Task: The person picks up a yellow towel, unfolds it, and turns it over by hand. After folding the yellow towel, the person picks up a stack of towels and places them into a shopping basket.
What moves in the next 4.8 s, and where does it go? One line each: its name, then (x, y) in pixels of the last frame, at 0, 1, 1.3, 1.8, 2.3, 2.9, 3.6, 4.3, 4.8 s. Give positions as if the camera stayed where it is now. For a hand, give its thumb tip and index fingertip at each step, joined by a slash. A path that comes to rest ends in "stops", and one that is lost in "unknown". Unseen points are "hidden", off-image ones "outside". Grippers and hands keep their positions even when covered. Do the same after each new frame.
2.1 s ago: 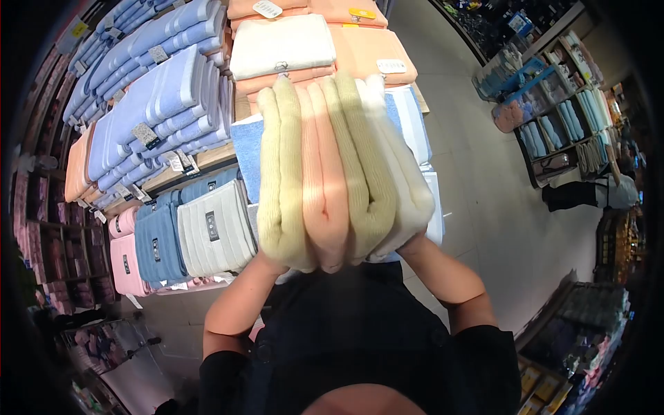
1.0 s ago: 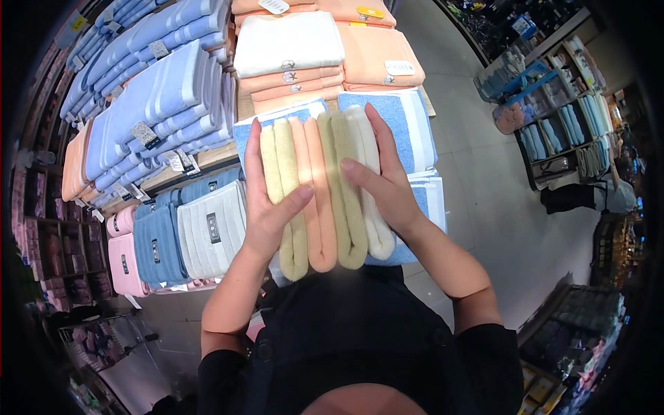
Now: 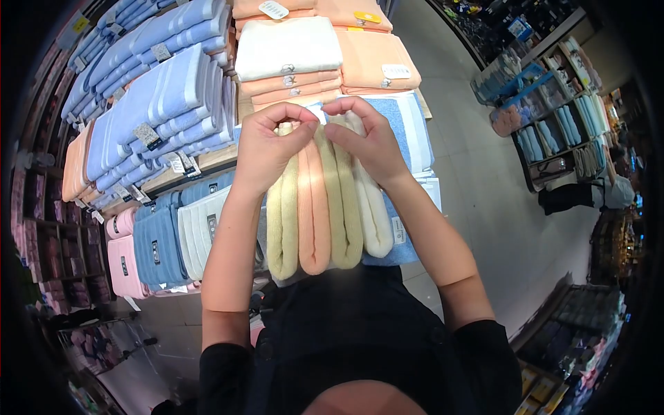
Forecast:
left hand: (306, 123)/(311, 120) (344, 189)/(343, 158) (346, 184)/(342, 153) (352, 186)/(351, 154) (233, 166)/(255, 133) (287, 194)/(281, 146) (279, 175)/(267, 134) (273, 175)/(249, 114) (287, 170)/(262, 109)
right hand: (328, 127)/(330, 106) (375, 156)/(383, 100) (359, 161)/(371, 100) (368, 161)/(392, 102) (408, 152)/(370, 119) (375, 189)/(363, 129) (402, 147)/(379, 121) (289, 160)/(312, 116) (301, 145)/(304, 119)

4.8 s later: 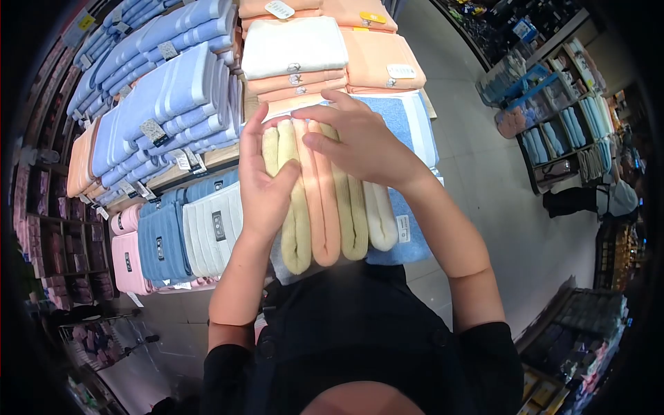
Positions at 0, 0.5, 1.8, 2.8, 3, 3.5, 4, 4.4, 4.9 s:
left hand: (292, 166)/(269, 106) (294, 162)/(261, 104) (284, 188)/(283, 139) (268, 192)/(279, 142) (290, 200)/(285, 142) (280, 198)/(281, 144) (276, 195)/(280, 143) (260, 201)/(278, 153) (282, 206)/(297, 168)
right hand: (307, 142)/(309, 116) (321, 127)/(323, 98) (379, 175)/(369, 125) (392, 171)/(374, 125) (363, 182)/(370, 129) (372, 178)/(370, 126) (376, 174)/(371, 127) (407, 173)/(378, 127) (375, 174)/(371, 136)

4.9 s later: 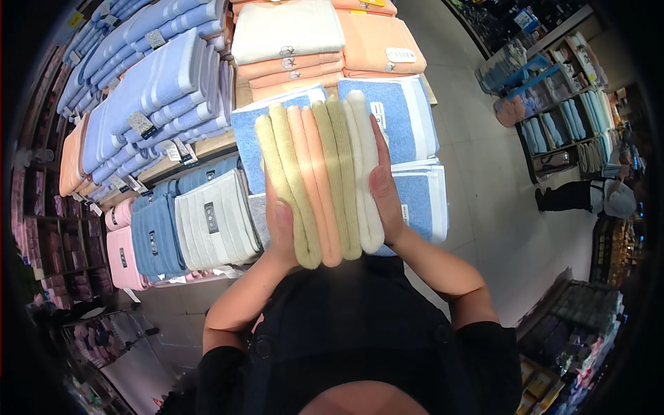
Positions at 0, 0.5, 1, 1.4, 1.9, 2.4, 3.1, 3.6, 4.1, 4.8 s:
stack of folded yellow, peach, green and white towels: (321, 178) (322, 180) (322, 179) (321, 179) (322, 175) (328, 181) (334, 161) (326, 173) (324, 189) (401, 213)
left hand: (273, 199)/(290, 157) (283, 199)/(286, 151) (281, 191)/(287, 147) (278, 189)/(286, 148) (254, 185)/(276, 139) (279, 141)/(284, 106) (304, 178)/(306, 152) (279, 204)/(293, 165) (338, 273)/(303, 210) (311, 258)/(333, 212)

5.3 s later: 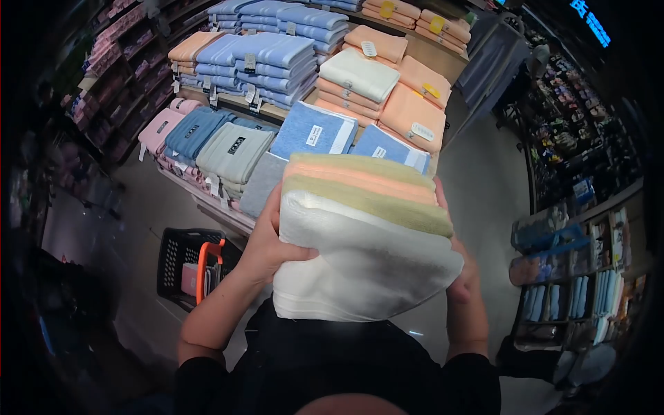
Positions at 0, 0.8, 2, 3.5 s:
stack of folded yellow, peach, green and white towels: (363, 233) (372, 269) (381, 265) (241, 261)
left hand: (319, 253)/(302, 182) (353, 294)/(353, 260) (356, 289)/(361, 258) (200, 245)/(183, 232)
right hand: (436, 292)/(432, 182) (379, 309)/(407, 262) (382, 309)/(409, 271) (259, 212)/(228, 226)

